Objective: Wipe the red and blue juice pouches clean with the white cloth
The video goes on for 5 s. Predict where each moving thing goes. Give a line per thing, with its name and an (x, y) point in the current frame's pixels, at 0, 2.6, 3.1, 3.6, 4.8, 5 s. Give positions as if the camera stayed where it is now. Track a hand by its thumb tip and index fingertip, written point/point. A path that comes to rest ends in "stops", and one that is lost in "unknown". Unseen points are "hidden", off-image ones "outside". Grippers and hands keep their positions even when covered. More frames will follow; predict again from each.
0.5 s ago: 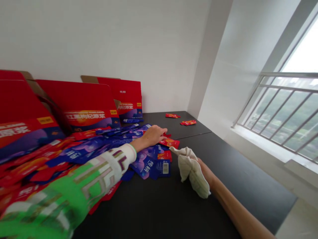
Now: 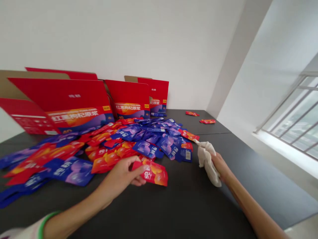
white cloth: (208, 163) (175, 176) (175, 176) (175, 176) (134, 211) (145, 196)
red juice pouch: (152, 173) (81, 177) stops
red juice pouch: (208, 121) (203, 122) (174, 148) (116, 197) (145, 204) (136, 213)
right hand: (206, 151)/(202, 156) (204, 125)/(206, 123) (180, 147)/(183, 153) (138, 192)/(132, 190) (141, 216)/(142, 196) (145, 206)/(147, 191)

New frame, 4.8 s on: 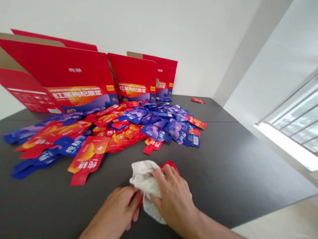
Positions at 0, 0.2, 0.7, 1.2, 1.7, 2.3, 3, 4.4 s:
white cloth: (150, 186) (159, 173) (160, 172) (182, 158) (155, 187) (187, 171) (189, 173) (189, 173)
red juice pouch: (89, 157) (89, 157) (89, 157) (89, 157) (89, 157) (89, 157) (89, 157) (113, 151)
red juice pouch: (157, 181) (149, 188) (152, 188) (161, 189) (146, 201) (155, 185) (101, 179) outside
pile of red and blue juice pouches: (147, 125) (147, 125) (147, 125) (147, 125) (147, 125) (147, 125) (147, 125) (155, 122)
left hand: (147, 191)/(141, 211) (147, 189)/(142, 208) (148, 190)/(142, 212) (134, 201)/(145, 200) (140, 207)/(146, 207) (127, 192)/(135, 188) (83, 166)/(85, 171) outside
right hand: (154, 190)/(154, 173) (157, 182)/(159, 169) (163, 177)/(164, 165) (180, 160)/(180, 157) (163, 191)/(164, 177) (189, 168)/(191, 165) (174, 141)/(173, 128) (95, 152)/(87, 142)

